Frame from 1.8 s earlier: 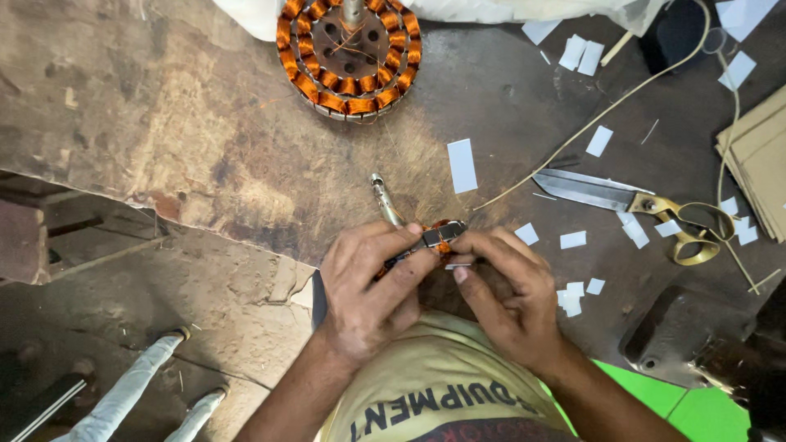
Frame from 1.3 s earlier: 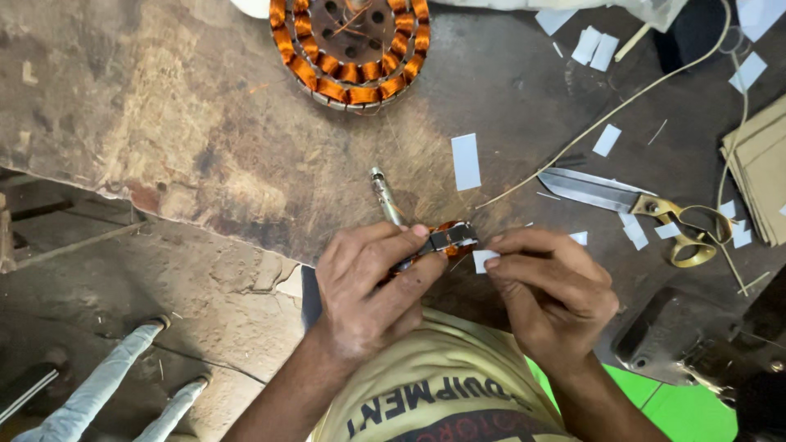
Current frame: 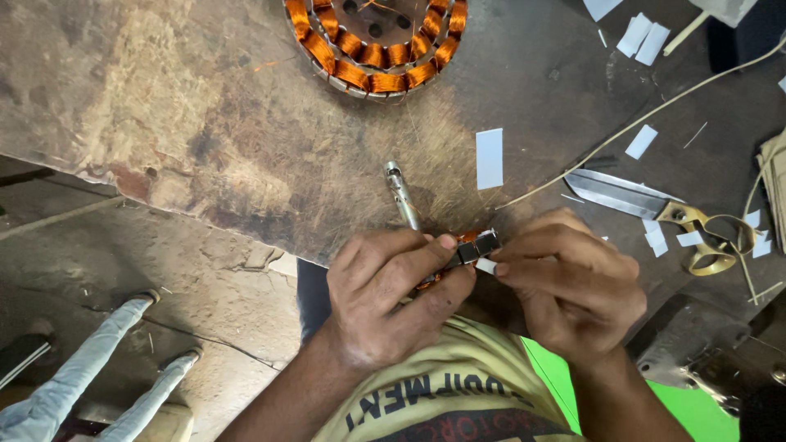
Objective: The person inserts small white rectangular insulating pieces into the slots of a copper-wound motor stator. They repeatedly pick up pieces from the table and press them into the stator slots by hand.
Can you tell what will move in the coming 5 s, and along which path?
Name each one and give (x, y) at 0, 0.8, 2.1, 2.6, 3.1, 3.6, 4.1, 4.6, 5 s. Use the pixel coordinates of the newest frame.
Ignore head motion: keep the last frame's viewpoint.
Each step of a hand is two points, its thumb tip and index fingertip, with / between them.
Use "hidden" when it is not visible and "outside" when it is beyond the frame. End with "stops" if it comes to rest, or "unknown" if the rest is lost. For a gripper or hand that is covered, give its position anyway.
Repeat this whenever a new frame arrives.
copper-wound motor stator with shaft: (452, 258) (454, 256) (443, 253) (416, 247) (429, 251) (429, 245) (436, 249) (453, 246) (465, 242)
small white insulating piece: hidden hidden hidden (596, 290) (600, 270) (475, 269) (489, 256) (502, 244) (520, 248)
left hand: (458, 279)/(469, 271) (466, 273)/(457, 276) (429, 266)/(427, 249) (421, 259)/(397, 220) (431, 261)/(432, 223) (435, 253)/(431, 237) (449, 260)/(442, 250) (468, 254)/(455, 232) (472, 259)/(477, 219)
right hand: (501, 262)/(503, 268) (484, 276)/(483, 274) (556, 247)/(566, 227) (595, 299)/(605, 283) (592, 278)/(597, 257) (461, 270)/(472, 242) (461, 271)/(472, 245) (523, 238)/(526, 241) (523, 254)/(495, 236)

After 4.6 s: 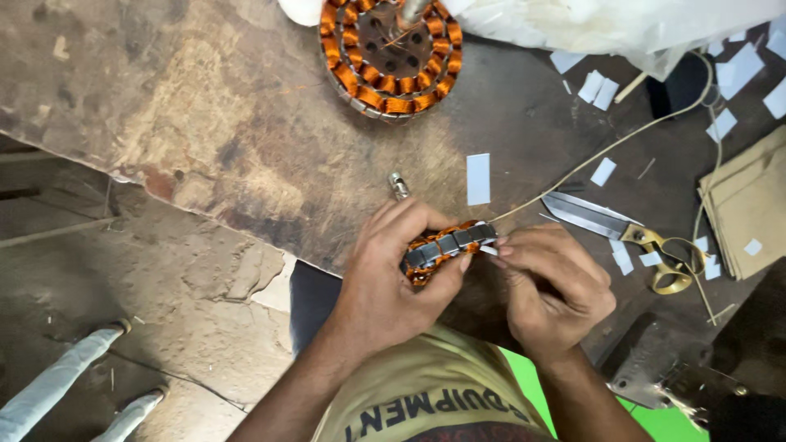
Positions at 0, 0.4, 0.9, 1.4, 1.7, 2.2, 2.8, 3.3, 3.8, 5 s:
copper-wound motor stator with shaft: (447, 249) (457, 246) (456, 250) (457, 249) (460, 249) (463, 250) (464, 264) (438, 268) (390, 265) (411, 261)
small white insulating piece: (489, 250) (504, 254) (524, 258) (501, 252) (493, 250) (495, 250) hidden hidden hidden hidden
small white insulating piece: hidden hidden hidden hidden hidden hidden hidden hidden (561, 299) (439, 276)
left hand: (459, 257)/(449, 237) (463, 262)/(468, 225) (468, 256)/(465, 230) (471, 262)/(465, 239) (468, 264)/(463, 239) (470, 269)/(467, 243) (462, 283)/(465, 250) (450, 279)/(454, 248) (397, 276)/(353, 230) (417, 265)/(423, 247)
right hand: (506, 249)/(509, 250) (507, 264)/(483, 244) (536, 251)/(545, 247) (509, 249)/(513, 255) (516, 249)/(509, 248) (528, 265)/(510, 250) (496, 259)/(509, 245) (469, 261)/(476, 242) (571, 293)/(574, 280) (442, 286)/(447, 255)

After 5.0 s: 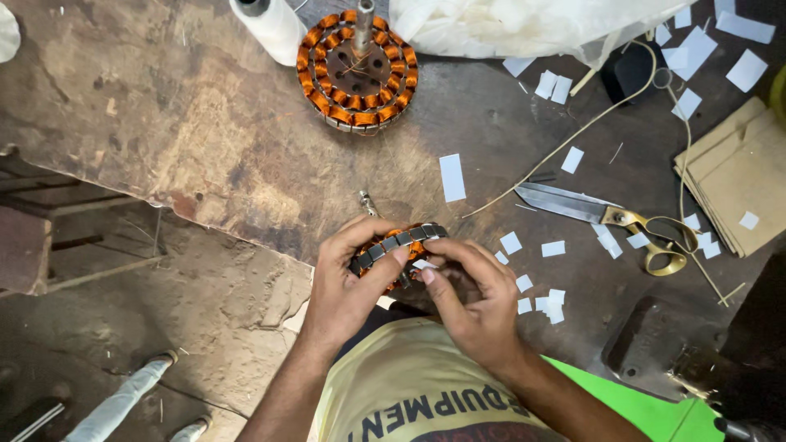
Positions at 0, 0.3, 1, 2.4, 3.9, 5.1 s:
copper-wound motor stator with shaft: (395, 252) (398, 252) (410, 251) (419, 248) (424, 265) (405, 251)
small white insulating piece: (422, 264) (427, 268) (454, 256) (464, 250) hidden hidden
small white insulating piece: (556, 296) (556, 296) hidden hidden hidden (542, 304)
left hand: (400, 254)/(406, 239) (409, 258)/(410, 244) (422, 262)/(419, 242) (432, 261)/(425, 241) (431, 280)/(429, 247) (422, 261)/(404, 228)
right hand: (427, 274)/(429, 245) (432, 278)/(430, 254) (467, 259)/(469, 256) (477, 249)/(479, 248) (456, 257)/(490, 224) (556, 304)/(558, 296)

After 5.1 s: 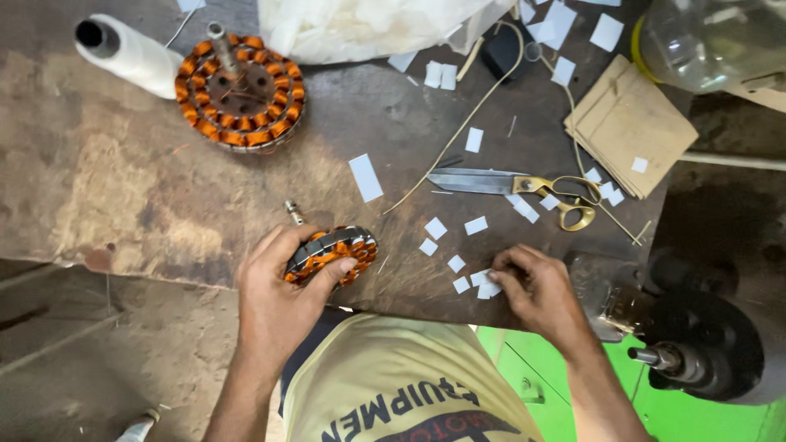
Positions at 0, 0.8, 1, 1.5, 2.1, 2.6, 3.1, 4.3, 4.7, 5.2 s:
copper-wound motor stator with shaft: (329, 255) (326, 256) (330, 256) (337, 262) (338, 260) (342, 257) (339, 254) (335, 272) (324, 274) (332, 254)
small white insulating piece: (480, 277) (372, 254) (371, 257) (371, 257) (372, 258) (370, 257) (359, 253) hidden hidden hidden
left hand: (348, 262)/(324, 234) (337, 265)/(324, 255) (335, 275)/(328, 261) (349, 289)/(342, 268) (351, 278)/(344, 266) (363, 274)/(353, 267) (355, 278)/(347, 264) (358, 279)/(342, 282) (321, 281)/(291, 261) (342, 266)/(325, 223)
right hand: (495, 275)/(496, 267) (376, 265)/(369, 244) (368, 266)/(366, 244) (379, 276)/(368, 259) (379, 254)/(383, 254) (379, 253)/(384, 255) (384, 259)/(365, 248) (354, 267)/(360, 247) (486, 235)/(487, 223) (492, 256)/(491, 244)

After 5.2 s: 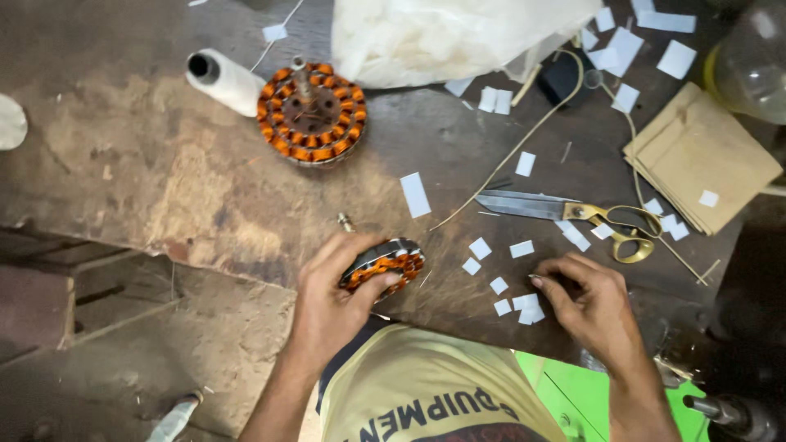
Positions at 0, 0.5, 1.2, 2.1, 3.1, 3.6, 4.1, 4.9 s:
copper-wound motor stator with shaft: (382, 266) (378, 262) (390, 261) (391, 260) (403, 266) (404, 276) stops
small white insulating piece: (534, 277) (409, 273) (437, 274) (423, 261) (419, 269) (430, 290) (419, 290) (418, 299)
left hand: (390, 279)/(378, 237) (381, 275)/(372, 266) (391, 284)/(396, 266) (401, 287)/(396, 266) (417, 281)/(409, 285) (417, 294)/(405, 299) (403, 294)/(399, 303) (408, 297)/(398, 313)
right hand: (541, 281)/(540, 269) (411, 281)/(405, 261) (448, 267)/(446, 261) (439, 258)/(432, 256) (424, 280)/(423, 273) (434, 295)/(449, 265) (420, 308)/(416, 294) (419, 291)/(459, 238)

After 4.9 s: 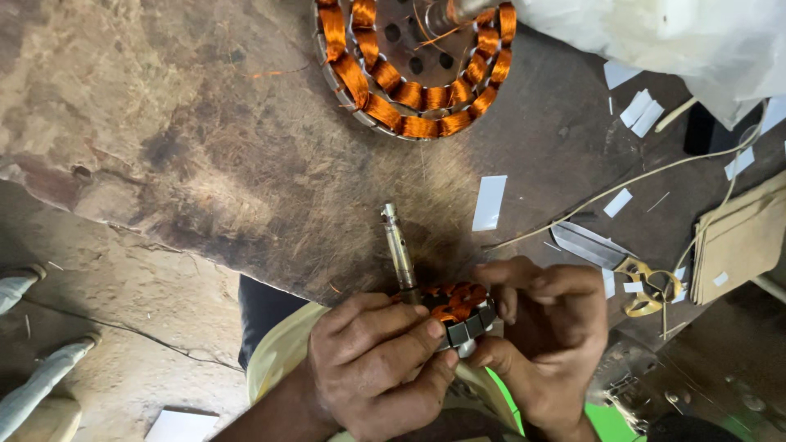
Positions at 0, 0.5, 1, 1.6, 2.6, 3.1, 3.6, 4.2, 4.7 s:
copper-wound motor stator with shaft: (451, 317) (452, 318) (435, 295) (430, 290) (431, 285) (443, 292) (460, 289) (465, 294) (474, 295)
small white insulating piece: hidden hidden (521, 327) (516, 315) (478, 315) (501, 300) (523, 286) (500, 302) (495, 307)
left hand: (455, 344)/(440, 366) (458, 346)/(437, 364) (414, 304)/(442, 299) (416, 287)/(429, 269) (422, 280)/(427, 293) (427, 302)/(444, 304) (452, 299)/(466, 305) (469, 311)/(473, 313) (478, 319)/(481, 322)
right hand: (473, 343)/(538, 286) (467, 332)/(516, 300) (543, 321)/(544, 306) (508, 323)/(531, 310) (481, 307)/(479, 285) (460, 308)/(461, 287) (517, 282)/(536, 268) (533, 306)/(528, 301) (532, 318)/(518, 306)

